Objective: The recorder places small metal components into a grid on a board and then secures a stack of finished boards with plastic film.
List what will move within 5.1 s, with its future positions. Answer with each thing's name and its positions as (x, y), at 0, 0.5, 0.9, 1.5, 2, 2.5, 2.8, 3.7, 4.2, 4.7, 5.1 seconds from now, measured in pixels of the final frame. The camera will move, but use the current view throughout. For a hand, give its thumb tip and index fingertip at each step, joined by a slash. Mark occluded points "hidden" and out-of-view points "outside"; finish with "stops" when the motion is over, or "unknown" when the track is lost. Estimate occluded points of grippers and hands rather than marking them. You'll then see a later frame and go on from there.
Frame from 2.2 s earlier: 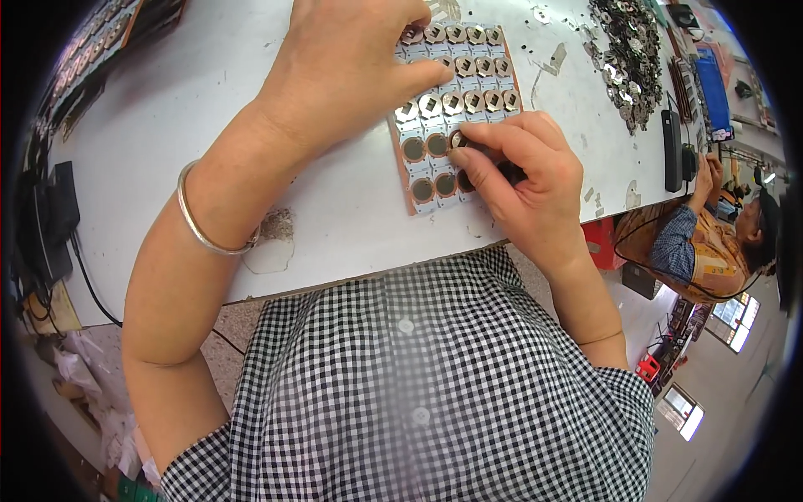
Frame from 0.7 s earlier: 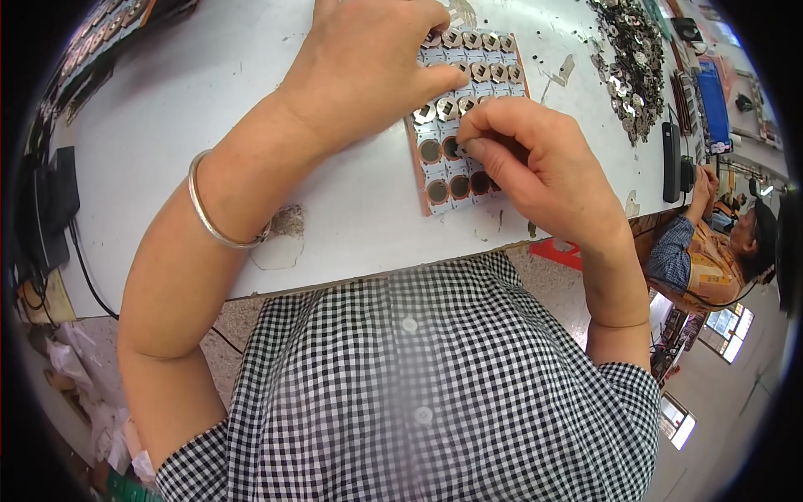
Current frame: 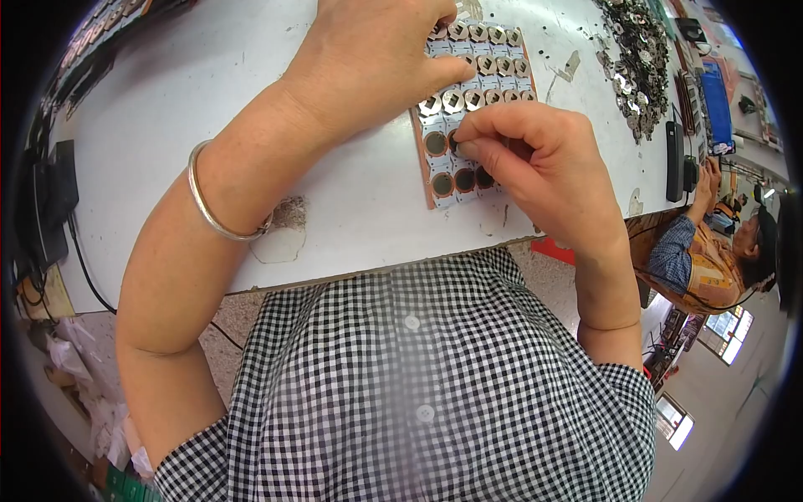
small round metal clip: (459, 143) (458, 140) (457, 140) (449, 117) stops
small round metal clip: hidden hidden hidden hidden (442, 141) (432, 142) (434, 141) (425, 118) stops
left hand: (458, 63)/(438, 27) (461, 63)/(441, 27) (448, 63)/(433, 21) (451, 68)/(439, 27) (460, 61)/(440, 23) (459, 60)/(436, 25) (460, 59)/(438, 22) (424, 55)/(417, 12) (426, 56)/(416, 14) unknown
right hand: (475, 144)/(464, 132) (460, 156)/(470, 133) (469, 144)/(469, 115) outside (452, 141)/(451, 133) (449, 148)/(449, 126) (441, 152)/(441, 124) (577, 34)/(572, 22) (575, 32)/(572, 23) (572, 10)/(573, 9) (556, 107)/(547, 86)

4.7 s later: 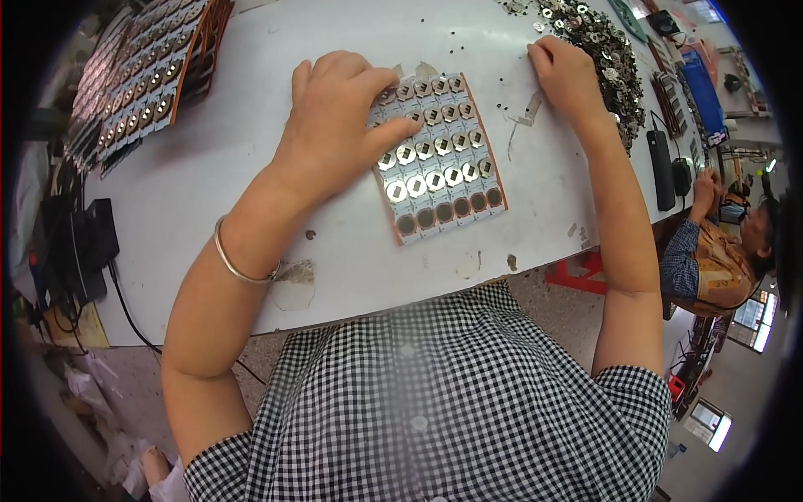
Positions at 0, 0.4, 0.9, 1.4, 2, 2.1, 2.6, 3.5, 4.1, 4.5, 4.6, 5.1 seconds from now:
right hand: (533, 48)/(536, 45) (520, 153)/(511, 135) (500, 205)/(496, 186) (495, 210)/(496, 181) (568, 93)/(565, 77) (553, 88)/(547, 74) (528, 80)/(529, 70) (486, 200)/(482, 182) (484, 208)/(483, 186) (478, 210)/(479, 187) (477, 210)/(477, 189) (581, 77)/(583, 65)

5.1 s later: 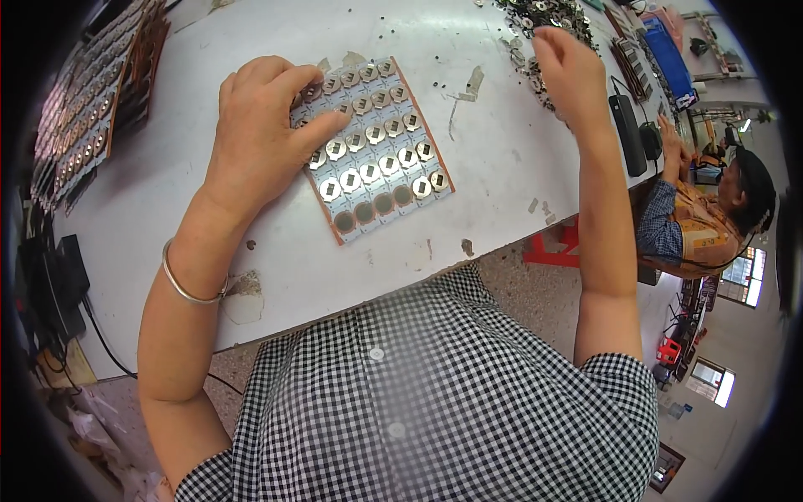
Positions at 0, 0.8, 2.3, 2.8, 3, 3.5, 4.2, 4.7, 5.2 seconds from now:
small round metal clip: hidden hidden (427, 183) (414, 192) (412, 190) (408, 190) (415, 190) stops
small round metal clip: hidden (465, 42) (452, 51) (452, 51) (452, 51) (452, 51) (417, 134) (391, 200) (388, 203)
right hand: (531, 46)/(532, 34) (476, 39)/(476, 37) (441, 167)/(431, 161) (423, 188)/(413, 177) (419, 192)/(411, 173) (413, 202)/(408, 178) (435, 90)/(430, 89) (406, 197)/(400, 188) (395, 198)/(391, 184)

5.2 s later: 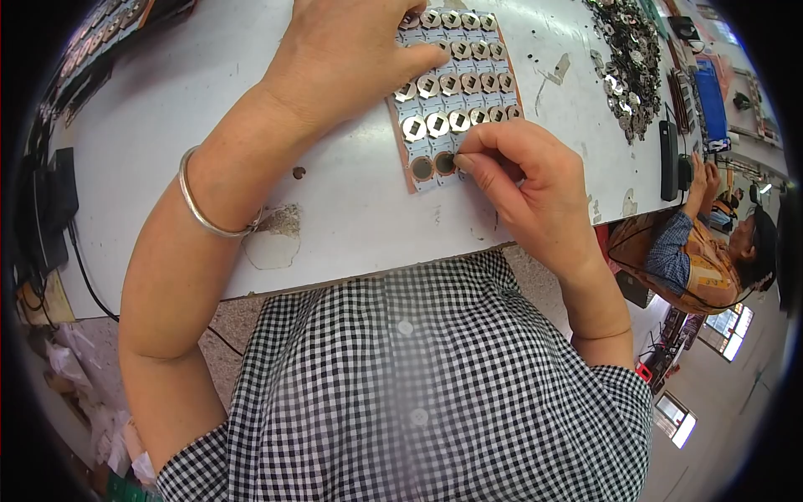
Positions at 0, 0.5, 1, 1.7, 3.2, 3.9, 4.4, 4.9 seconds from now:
small round metal clip: (462, 162) (469, 156) (478, 158) stops
small round metal clip: hidden hidden hidden (547, 38) (455, 166) (451, 160) stops
right hand: (468, 159)/(467, 143) (470, 172)/(471, 143) (600, 51)/(600, 52) (550, 38)/(551, 28) (467, 160)/(462, 150) (459, 174)/(460, 147) (452, 179)/(451, 151) (517, 135)/(515, 103)

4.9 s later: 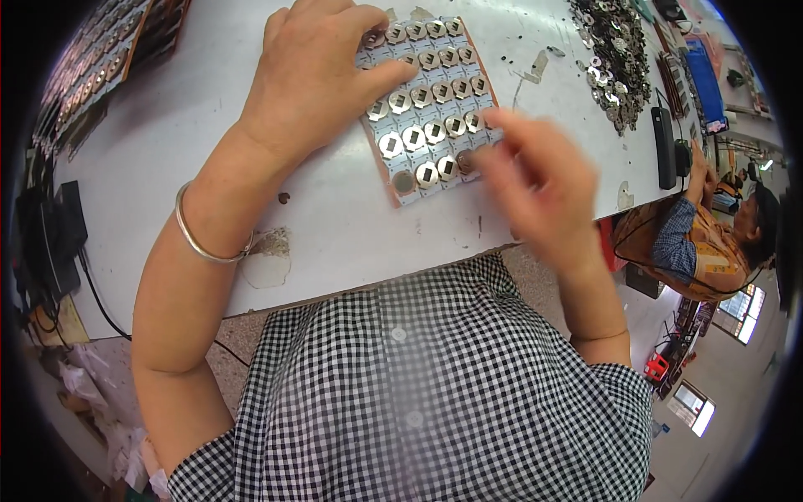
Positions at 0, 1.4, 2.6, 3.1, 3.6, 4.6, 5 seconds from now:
grid circuit board with orange edges: (432, 104) (432, 104) (432, 104) (437, 122) (500, 110) (469, 124) (461, 123)
small round metal clip: hidden (438, 174) (403, 181) (403, 204) hidden hidden hidden
left hand: (400, 67)/(380, 29) (401, 66)/(381, 32) (404, 62)/(378, 37) (408, 84)/(395, 38) (411, 80)/outside (388, 80)/outside (383, 86)/outside
right hand: (493, 143)/(488, 111) (453, 169)/(445, 151) (410, 197)/(408, 168) (517, 101)/(505, 80) (580, 187)/(585, 149) (506, 228)/(515, 162) (506, 270)/(505, 212)

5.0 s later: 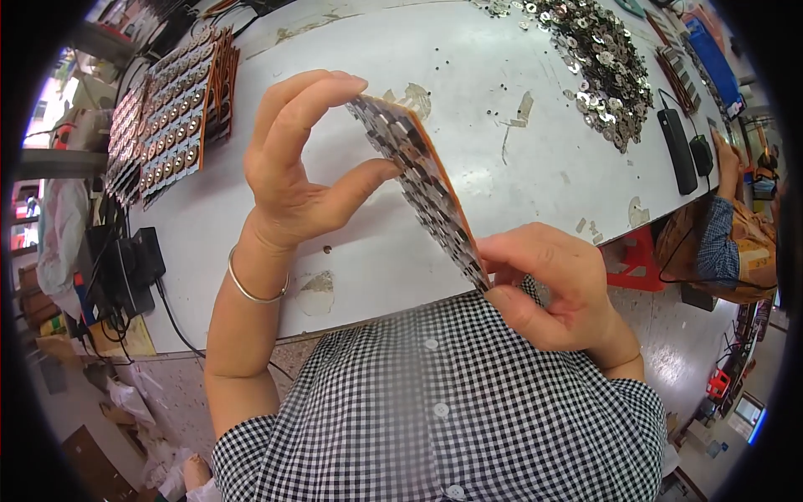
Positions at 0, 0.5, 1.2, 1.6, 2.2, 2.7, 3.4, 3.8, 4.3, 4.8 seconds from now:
grid circuit board with orange edges: (424, 186) (420, 178) (399, 163) (365, 92) (162, 111) (172, 98) (163, 101) stops
left hand: (386, 159)/(357, 82) (331, 133)/(344, 85) (295, 125)/(322, 69) (250, 51)/(263, 2) (202, 164)/(166, 91) (185, 158)/(166, 97) (295, 151)/(291, 82) (501, 137)/(482, 65) (534, 202)/(536, 130) (561, 300)/(594, 262)
right hand: (492, 288)/(472, 242) (497, 265)/(479, 232) (492, 238)/(477, 215) (486, 153)/(475, 117) (247, 66)/(270, 49) (217, 48)/(233, 47) (516, 7)/outside (620, 31)/(595, 18) (582, 156)/(564, 136) (638, 214)/(620, 202)

